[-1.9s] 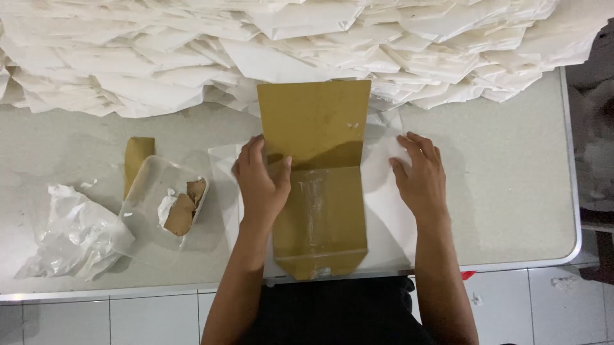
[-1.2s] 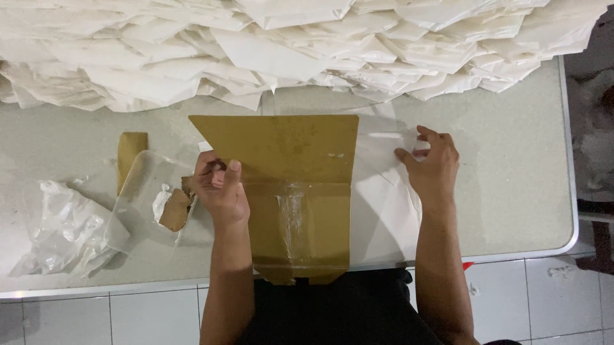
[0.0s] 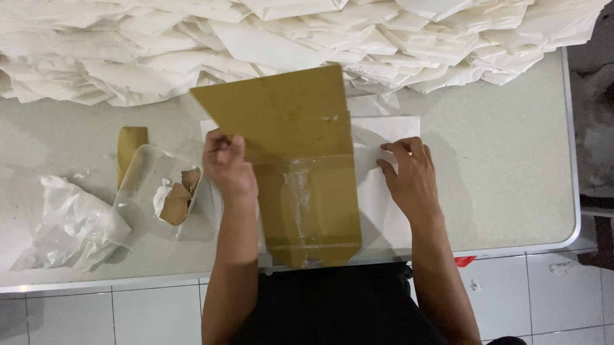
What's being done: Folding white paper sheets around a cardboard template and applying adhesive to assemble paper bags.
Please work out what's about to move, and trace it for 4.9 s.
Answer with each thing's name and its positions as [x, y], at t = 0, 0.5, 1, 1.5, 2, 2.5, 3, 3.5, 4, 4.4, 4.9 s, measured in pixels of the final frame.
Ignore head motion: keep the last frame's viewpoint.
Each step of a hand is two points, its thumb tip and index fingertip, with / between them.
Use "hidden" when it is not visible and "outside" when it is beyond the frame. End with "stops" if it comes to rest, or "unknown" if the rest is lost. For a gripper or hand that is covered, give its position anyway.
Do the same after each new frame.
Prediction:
mustard folded cardboard template: [296, 163] [303, 162] [302, 162] [322, 149] [320, 148] [326, 137] [327, 133] [324, 129] [320, 125] [321, 116] [321, 116]
white paper sheet: [369, 192] [375, 197] [373, 194] [381, 195] [382, 198] [381, 197] [382, 198] [357, 201] [344, 217] [346, 215] [345, 198]
left hand: [239, 136]/[228, 140] [257, 136]/[253, 152] [254, 135]/[248, 159] [281, 116]/[282, 127] [280, 129]/[277, 129] [298, 104]/[287, 119] [288, 109]/[284, 109] [288, 110]/[282, 111] [287, 110]/[283, 110] [323, 166]/[328, 148] [330, 173]/[331, 156]
right hand: [385, 161]/[386, 149] [406, 139]/[409, 143] [395, 126]/[402, 121] [395, 125]/[402, 120] [401, 138]/[413, 128] [399, 136]/[407, 125] [405, 151]/[411, 153] [349, 148]/[350, 147] [336, 168]/[329, 146] [337, 166]/[329, 145] [371, 158]/[374, 160]

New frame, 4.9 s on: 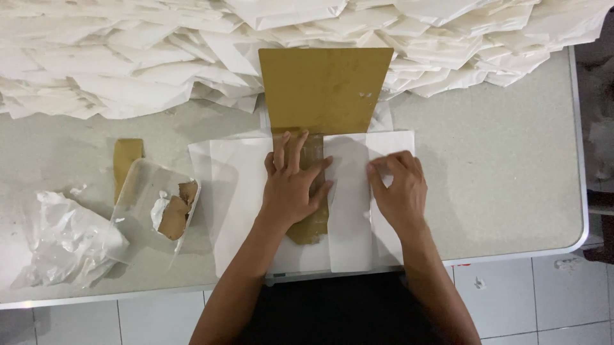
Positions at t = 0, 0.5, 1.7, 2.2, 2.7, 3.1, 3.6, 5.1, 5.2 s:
white paper sheet: [345, 206] [347, 206] [348, 205] [347, 208] [327, 213] stops
clear plastic glue container: [155, 211] [155, 211] [155, 211] [155, 211] [155, 211] [155, 214] [189, 209] [204, 210] [204, 210]
brown cardboard glue spreader: [173, 218] [173, 218] [173, 218] [173, 218] [173, 218] [172, 218] [205, 206] [366, 156] [363, 156]
left hand: [330, 181]/[330, 164] [328, 182]/[330, 164] [327, 181]/[329, 162] [329, 183]/[330, 164] [318, 187]/[321, 171] [327, 184]/[329, 163] [327, 182]/[329, 163] [327, 177]/[318, 170] [319, 168]/[316, 160]
right hand: [371, 166]/[375, 167] [371, 136]/[371, 140] [371, 173]/[375, 179] [370, 183]/[375, 185] [283, 161]/[293, 173] [206, 219]/[190, 218] [208, 222]/[219, 197] [370, 166]/[377, 158] [368, 167]/[374, 158]

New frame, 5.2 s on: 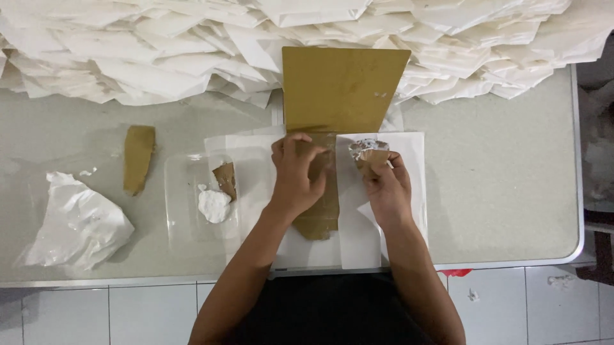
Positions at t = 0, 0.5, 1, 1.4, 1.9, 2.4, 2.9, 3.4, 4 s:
brown cardboard glue spreader: [370, 155] [371, 158] [373, 159] [368, 146] [334, 143] [348, 137] [341, 139] [337, 154] [344, 146]
left hand: [327, 164]/[324, 157] [322, 149]/[340, 144] [352, 226]/[362, 215] [358, 229]/[364, 211] [351, 228]/[357, 214] stops
right hand: [375, 167]/[381, 158] [375, 170]/[382, 158] [376, 171]/[383, 160] [374, 164]/[379, 146] [333, 159]/[327, 145] [356, 149]/[344, 138] [348, 151]/[335, 149] [344, 162]/[333, 165] [347, 158]/[336, 164]

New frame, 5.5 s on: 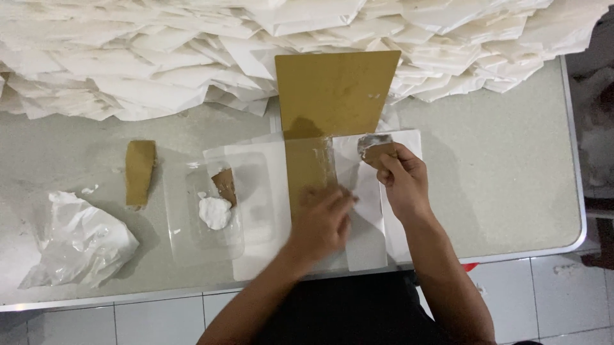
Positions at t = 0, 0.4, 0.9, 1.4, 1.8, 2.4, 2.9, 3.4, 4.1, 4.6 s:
brown cardboard glue spreader: [375, 149] [372, 155] [338, 192] [324, 173] [174, 212] [176, 201] [228, 170] [345, 159] [345, 210] [351, 263]
left hand: [350, 214]/[357, 204] [304, 135]/[261, 103] [306, 135]/[283, 121] [307, 135]/[284, 119] [304, 137]/[283, 123] stops
right hand: [382, 156]/[374, 145] [372, 164]/[371, 156] [343, 198]/[337, 208] [355, 175]/[333, 172] [213, 204]/[202, 209] [195, 199]/[193, 193] [252, 171]/[252, 156] [356, 174]/[362, 172] [349, 217]/[344, 223] [354, 262]/[352, 273]

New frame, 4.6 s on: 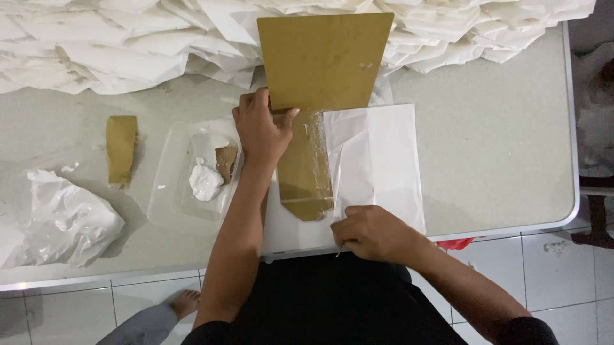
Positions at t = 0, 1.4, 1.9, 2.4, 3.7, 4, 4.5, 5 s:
mustard folded cardboard template: [319, 105] [319, 105] [319, 105] [321, 104] [331, 102] [331, 103] [327, 104] [320, 104]
white paper sheet: [349, 182] [349, 182] [349, 182] [349, 182] [274, 186] [271, 187] [266, 189] [264, 190]
brown cardboard glue spreader: [339, 235] [206, 177] [189, 183] stops
left hand: [296, 110]/[272, 96] [297, 108]/[272, 94] [296, 112]/[269, 91] [240, 84]/[222, 72] [261, 135]/[246, 133] [255, 130]/[240, 128] [248, 128]/[244, 119] [262, 121]/[239, 107]
right hand: [345, 236]/[342, 247] [224, 195]/[212, 197] [346, 127]/[350, 122] [372, 89]/[372, 78] [381, 83]/[379, 78] [380, 86]/[380, 83] [376, 87]/[377, 83] [370, 92]/[376, 80]

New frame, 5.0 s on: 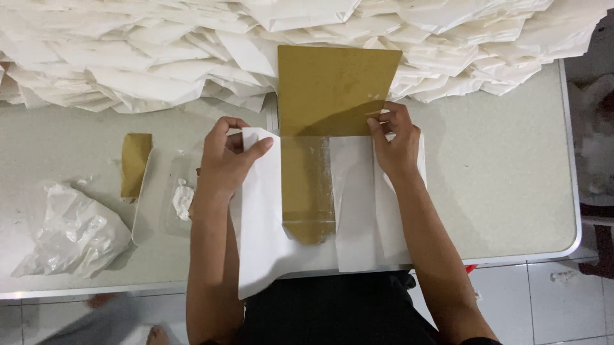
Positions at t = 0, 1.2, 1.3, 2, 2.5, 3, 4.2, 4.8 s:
mustard folded cardboard template: [326, 128] [333, 105] stops
white paper sheet: [271, 209] [323, 205] [330, 204] [328, 206] [330, 206] [327, 206] [334, 208] [340, 206]
left hand: [272, 143]/[251, 129] [328, 140]/[319, 137] [330, 143]/[323, 137] [324, 138]/[325, 133] [319, 135]/[322, 130] [319, 133]/[316, 126] [344, 147]/[334, 140] [330, 185]/[339, 157]
right hand: [374, 119]/[380, 108] [363, 157]/[353, 142] [361, 157]/[352, 142] [360, 163]/[354, 147] [361, 239]/[349, 187] [363, 254]/[346, 188] [350, 258]/[353, 193] [347, 241]/[353, 191]

